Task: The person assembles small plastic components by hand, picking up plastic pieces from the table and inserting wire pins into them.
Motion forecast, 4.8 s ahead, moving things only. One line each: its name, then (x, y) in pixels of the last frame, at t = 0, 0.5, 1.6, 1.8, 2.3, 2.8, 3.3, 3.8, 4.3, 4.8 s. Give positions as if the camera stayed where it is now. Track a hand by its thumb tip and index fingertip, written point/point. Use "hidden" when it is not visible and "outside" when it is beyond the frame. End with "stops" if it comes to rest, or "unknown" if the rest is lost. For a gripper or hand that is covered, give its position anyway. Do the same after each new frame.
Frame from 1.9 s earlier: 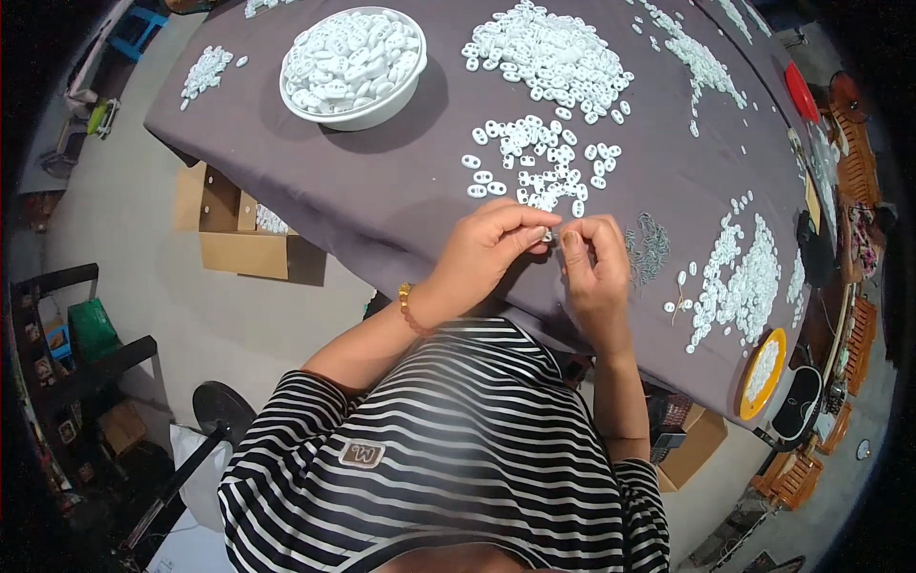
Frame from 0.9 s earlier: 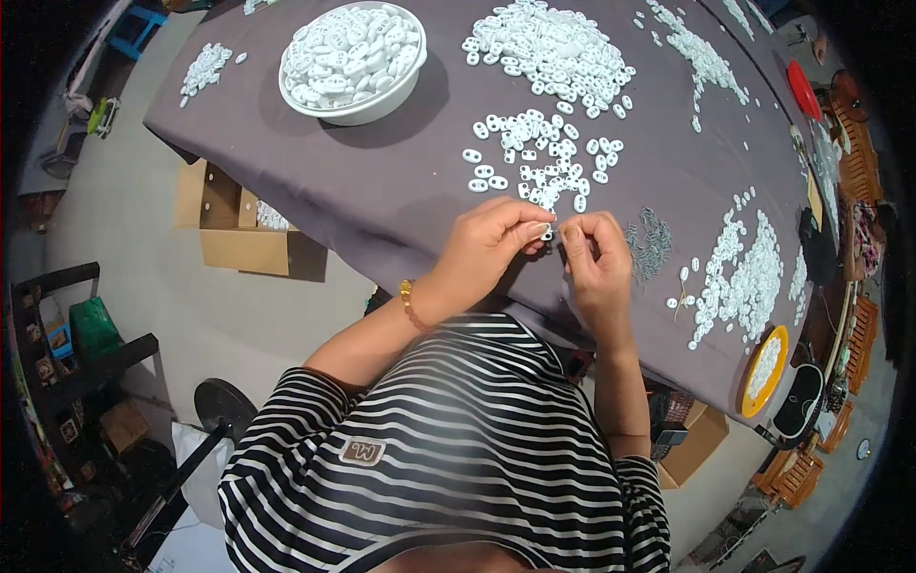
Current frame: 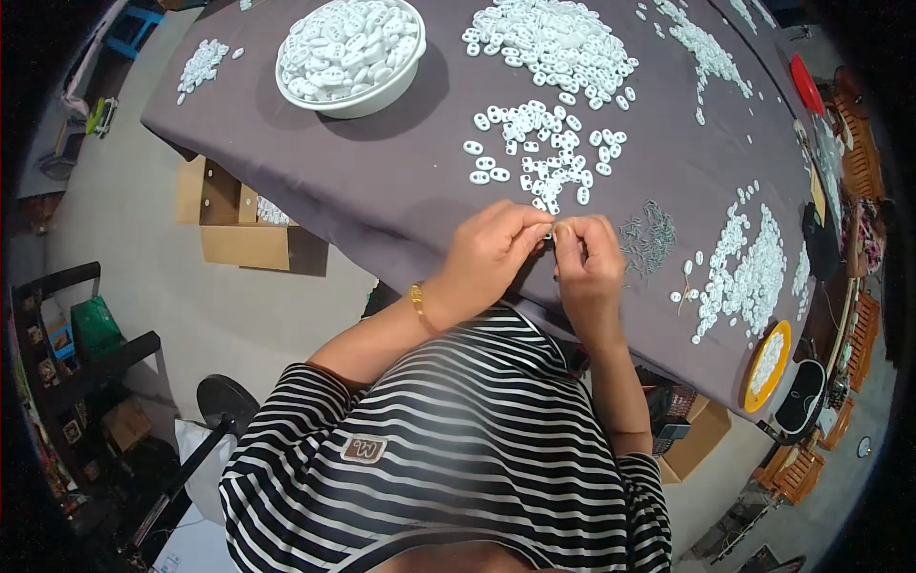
small white plastic insert: (548, 233) (547, 231) (551, 234) (546, 226) (525, 196) (530, 187) (528, 168) (546, 178) (560, 179) (560, 182)
white oval two-hole plastic shell: (574, 122) (574, 122) (574, 122) (574, 122) (573, 121) (571, 120) (576, 147) (582, 176) (577, 178) (570, 178)
left hand: (541, 230)/(546, 220) (542, 225)/(546, 219) (544, 226)/(549, 219) (536, 218)/(543, 214) (515, 189)/(523, 187) (522, 179)/(527, 180) (519, 164)/(523, 164) (536, 165)/(544, 164) (549, 178)/(554, 172) (550, 181)/(555, 173)
right hand: (559, 230)/(561, 233) (569, 230)/(566, 228) (563, 230)/(561, 239) (569, 221)/(563, 225) (577, 145)/(584, 142) (582, 127)/(586, 122) (581, 149)/(573, 144) (590, 179)/(578, 165) (587, 184)/(577, 169) (582, 185)/(576, 176)

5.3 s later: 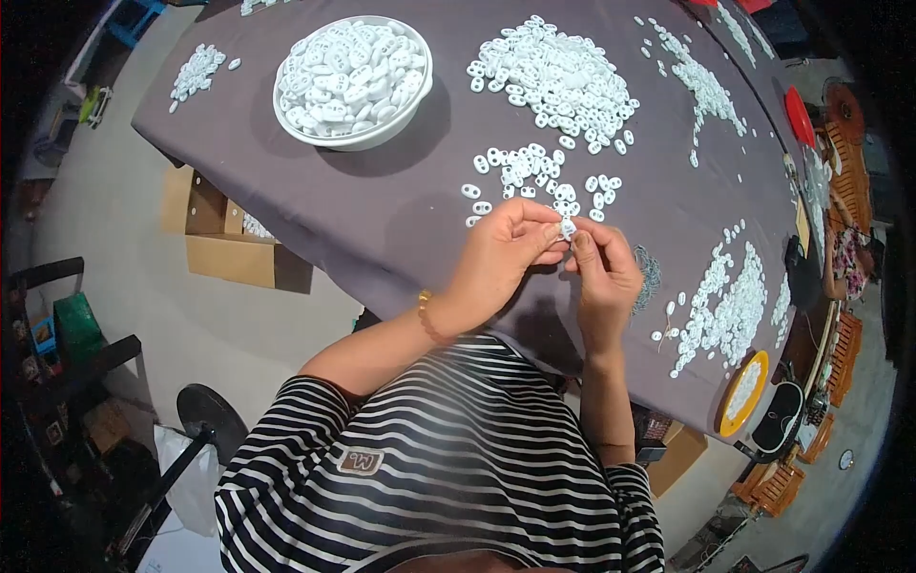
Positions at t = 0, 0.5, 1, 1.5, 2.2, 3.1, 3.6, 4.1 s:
white oval two-hole plastic shell: (568, 228) (576, 233) (572, 231) (572, 239) (574, 263) (568, 262) stops
left hand: (552, 228)/(558, 219) (559, 235)/(563, 225) (560, 241)/(560, 237) (558, 246)/(563, 233) (554, 267)/(569, 245) (547, 266)/(563, 244) (546, 259)/(559, 244) (546, 259)/(555, 246)
right hand: (579, 234)/(573, 223) (584, 243)/(580, 230) (582, 243)/(577, 233) (583, 244)/(577, 232) (560, 275)/(580, 247) (548, 280)/(574, 247) (554, 276)/(570, 246) (553, 272)/(568, 243)

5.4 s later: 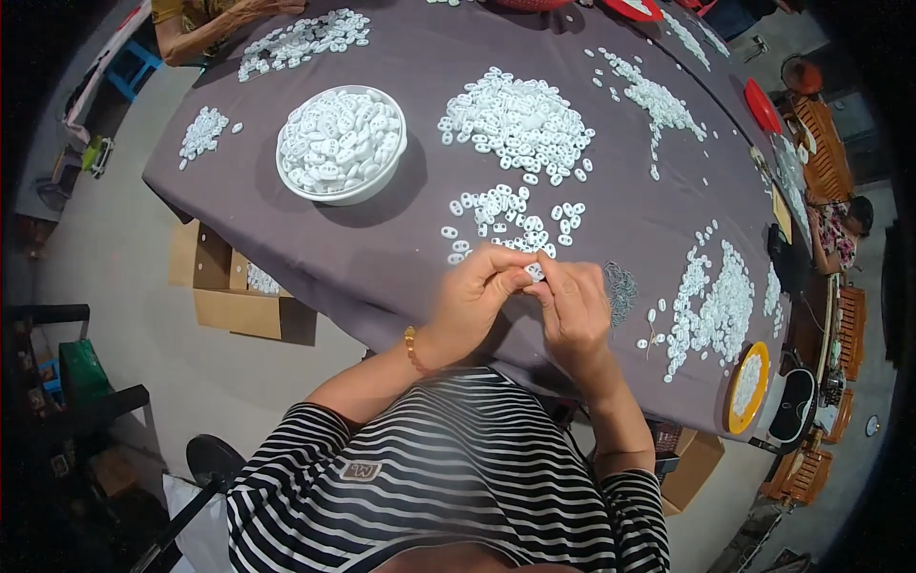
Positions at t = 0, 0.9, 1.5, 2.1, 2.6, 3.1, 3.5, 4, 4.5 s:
left hand: (523, 275)/(528, 263) (523, 277)/(528, 268) (343, 145)/(341, 136) (320, 136)/(316, 120) (466, 266)/(478, 249) (496, 229)/(497, 228) (519, 288)/(522, 282) (534, 323)/(543, 314) (535, 324)/(543, 313)
right hand: (531, 286)/(543, 254) (530, 288)/(539, 265) (526, 294)/(524, 267) (527, 305)/(520, 286) (516, 317)/(509, 298) (543, 325)/(540, 305) (574, 350)/(575, 328) (576, 352)/(574, 332) (579, 332)/(587, 325)

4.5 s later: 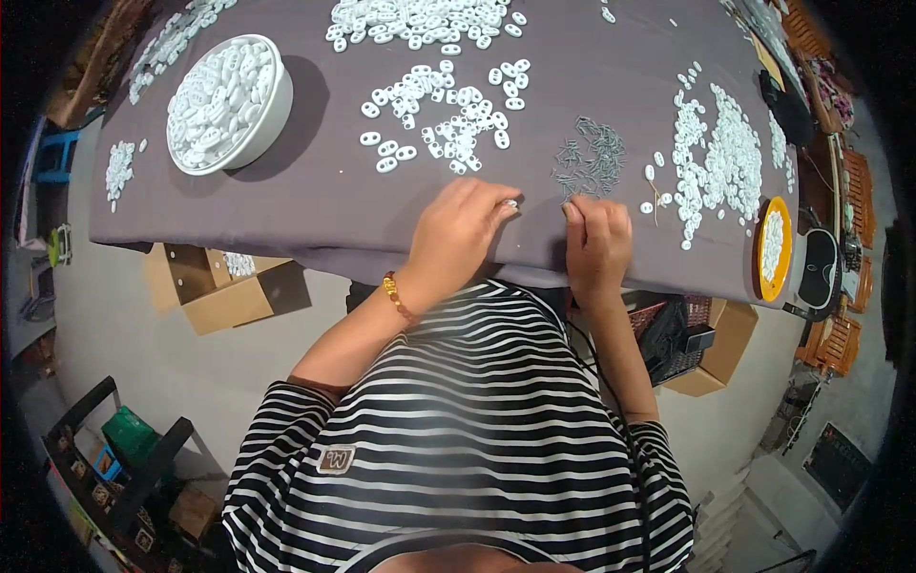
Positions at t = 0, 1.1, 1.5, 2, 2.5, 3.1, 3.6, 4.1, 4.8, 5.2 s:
small white plastic insert: (511, 205) (496, 196) (496, 196) (495, 202) (497, 201) (496, 199) (484, 199) (455, 177) stops
small metal wire pin: hidden (515, 194) (505, 196) (503, 201) (505, 201) (509, 197) (492, 198) hidden hidden hidden
left hand: (510, 210)/(515, 196) (488, 198)/(497, 183) (483, 197)/(487, 182) (486, 200)/(486, 189) (486, 195)/(488, 186) (483, 196)/(489, 186) (472, 195)/(479, 189) (444, 176)/(452, 169) stops
right hand: (568, 208)/(576, 198) (522, 187)/(524, 190) (510, 190)/(514, 189) (510, 190)/(515, 195) (514, 194)/(515, 193) (518, 193)/(516, 200) (505, 188)/(503, 191) (477, 100)/(476, 90) (457, 68)/(468, 67) (460, 68)/(471, 60)

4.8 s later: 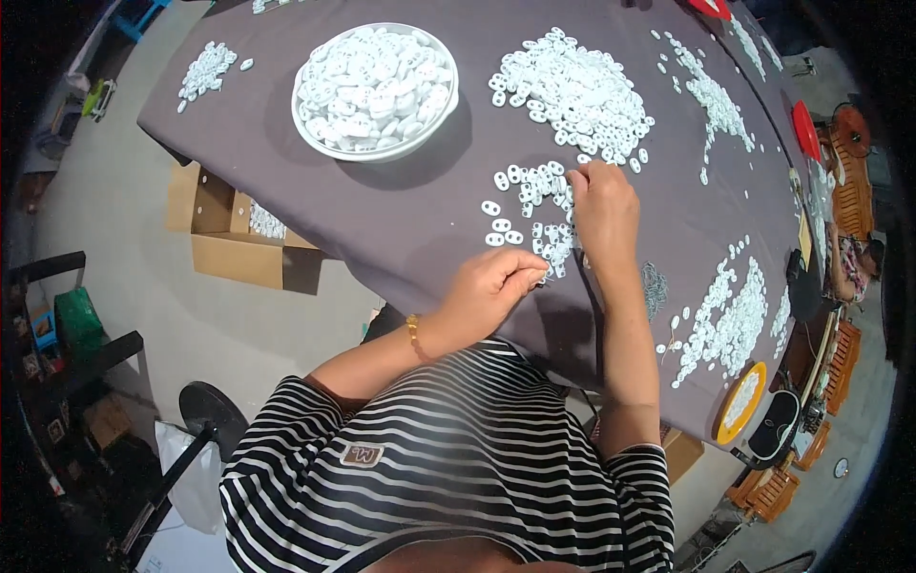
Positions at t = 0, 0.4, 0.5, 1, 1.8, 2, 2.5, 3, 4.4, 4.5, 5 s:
small white plastic insert: (542, 276) (542, 276) (542, 277) (545, 265) (559, 283) (559, 281) (561, 286) (563, 281) hidden hidden hidden
white oval two-hole plastic shell: hidden hidden hidden (588, 264) (584, 281) (580, 278) (578, 275) (577, 272) (568, 277) (570, 279) (568, 285)
left hand: (535, 276)/(541, 267) (535, 274)/(540, 265) (534, 275)/(540, 265) (537, 255)/(541, 254) (555, 281)/(557, 275) (552, 280)/(553, 273) (556, 282)/(554, 273) (555, 279)/(554, 273) (557, 277)/(562, 268) (557, 279)/(563, 268) (556, 291)/(568, 275)
right hand: (576, 173)/(584, 175) (580, 175)/(591, 173) (587, 181)/(597, 183) (593, 268)/(583, 255) (590, 286)/(584, 273) (587, 285)/(580, 273) (585, 285)/(579, 273) (585, 280)/(579, 270) (567, 293)/(577, 266) (567, 292)/(578, 266) (561, 297)/(577, 270)

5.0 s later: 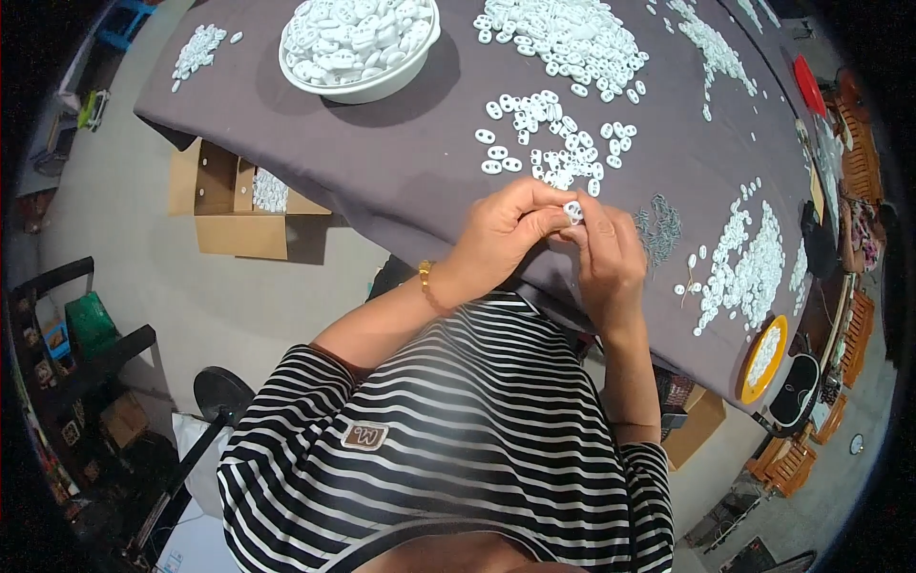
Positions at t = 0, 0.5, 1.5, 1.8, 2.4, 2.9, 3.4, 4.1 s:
left hand: (560, 218)/(572, 200) (558, 219)/(564, 205) (549, 210)/(562, 201) (546, 203)/(558, 193) (545, 199)/(555, 188) (349, 18)/(345, 11) (339, 14)/(337, 1) (507, 146)/(501, 142)
right hand: (566, 227)/(581, 194) (559, 230)/(574, 198) (551, 225)/(565, 201) (553, 219)/(566, 192) (562, 209)/(564, 186) (575, 212)/(570, 191) (575, 219)/(571, 202) (566, 244)/(565, 221)

